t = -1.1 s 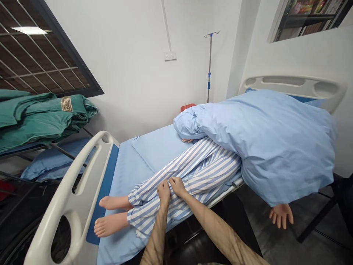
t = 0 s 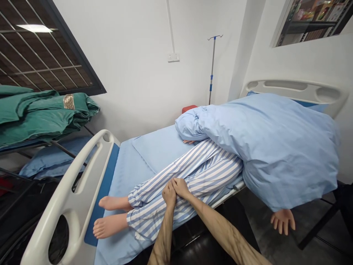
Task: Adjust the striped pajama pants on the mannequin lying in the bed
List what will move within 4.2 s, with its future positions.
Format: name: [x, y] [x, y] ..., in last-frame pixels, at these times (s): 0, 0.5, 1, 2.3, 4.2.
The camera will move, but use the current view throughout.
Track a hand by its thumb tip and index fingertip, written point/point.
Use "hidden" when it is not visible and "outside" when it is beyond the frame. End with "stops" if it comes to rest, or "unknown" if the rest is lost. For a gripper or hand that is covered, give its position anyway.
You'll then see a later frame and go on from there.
left hand: [169, 181]/[175, 187] [172, 174]/[175, 183] [176, 179]/[179, 183] unknown
right hand: [172, 177]/[174, 185] [176, 176]/[176, 183] [177, 175]/[178, 182] [183, 173]/[184, 180] [191, 166]/[193, 173]

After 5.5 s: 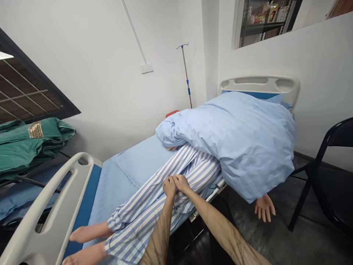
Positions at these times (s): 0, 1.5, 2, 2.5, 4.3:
mannequin's right leg in striped pajama pants: [152, 185] [152, 185] [152, 185] [152, 185] [159, 182]
left hand: [170, 177]/[174, 181] [174, 178]/[178, 183] [181, 174]/[185, 178] [188, 166]/[193, 170] [109, 251]/[108, 252]
right hand: [173, 176]/[175, 183] [179, 174]/[181, 181] [181, 169]/[185, 176] [191, 163]/[194, 169] [112, 232]/[107, 226]

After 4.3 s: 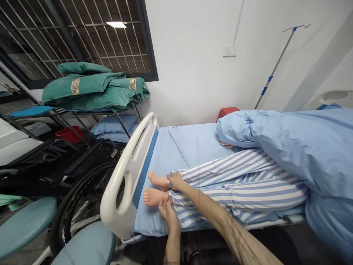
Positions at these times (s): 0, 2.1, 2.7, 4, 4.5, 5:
mannequin's left leg in striped pajama pants: [227, 197] [227, 197] [227, 197] [227, 197] [231, 204] [261, 186]
mannequin's right leg in striped pajama pants: [218, 170] [238, 154] [227, 159] [217, 168] [235, 172] [235, 172]
left hand: [170, 201]/[168, 201] [187, 138]/[183, 141] unknown
right hand: [171, 188]/[167, 179] [184, 141]/[184, 139] [182, 156]/[180, 154] [181, 182]/[177, 172] [177, 211]/[174, 201] [190, 167]/[190, 159]

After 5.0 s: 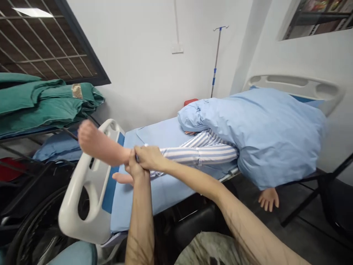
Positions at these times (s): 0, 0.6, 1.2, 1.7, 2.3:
mannequin's left leg in striped pajama pants: [190, 156] [190, 133] [184, 175] [184, 162] [201, 128]
right hand: [137, 158]/[137, 152] [168, 100]/[168, 93] [151, 196]/[147, 190] [139, 172]/[140, 164] [183, 94]/[183, 84]

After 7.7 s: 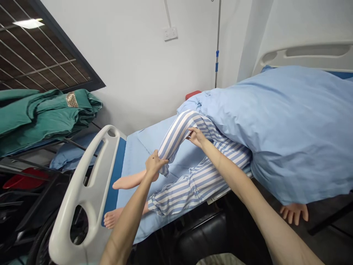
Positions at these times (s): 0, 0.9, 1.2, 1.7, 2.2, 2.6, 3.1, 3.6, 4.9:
mannequin's left leg in striped pajama pants: [191, 187] [191, 187] [191, 187] [191, 187] [191, 187] [191, 187] [191, 187] [191, 187] [188, 208]
mannequin's right leg in striped pajama pants: [183, 124] [183, 128] [186, 124] [173, 148] [171, 151] [186, 124] [178, 132] [170, 149] [173, 180]
left hand: [167, 160]/[160, 155] [167, 164]/[161, 157] [175, 162]/[167, 155] [142, 176]/[141, 166] [145, 181]/[144, 170] [177, 162]/[170, 157] [158, 165]/[153, 159] [141, 168]/[141, 161] [151, 208]/[154, 200]

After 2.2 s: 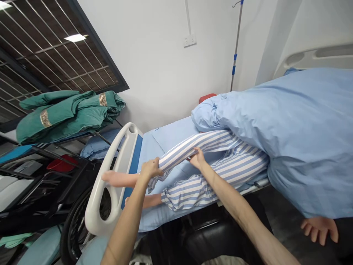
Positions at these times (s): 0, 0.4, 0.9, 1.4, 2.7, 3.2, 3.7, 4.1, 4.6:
mannequin's left leg in striped pajama pants: [199, 188] [199, 188] [199, 188] [199, 188] [200, 188] [208, 184] [216, 158] [225, 154] [207, 180]
mannequin's right leg in striped pajama pants: [189, 146] [204, 122] [197, 128] [187, 144] [190, 171] stops
left hand: [161, 173]/[160, 164] [190, 160]/[183, 154] [172, 160]/[168, 155] [156, 162]/[157, 155] [163, 200]/[166, 193] unknown
right hand: [194, 145]/[192, 146] [208, 125]/[207, 124] [199, 135]/[198, 134] [190, 155]/[191, 154] [207, 218]/[206, 216] [210, 193]/[208, 190] [225, 175]/[223, 168] [232, 171]/[229, 161] [216, 191]/[219, 189]

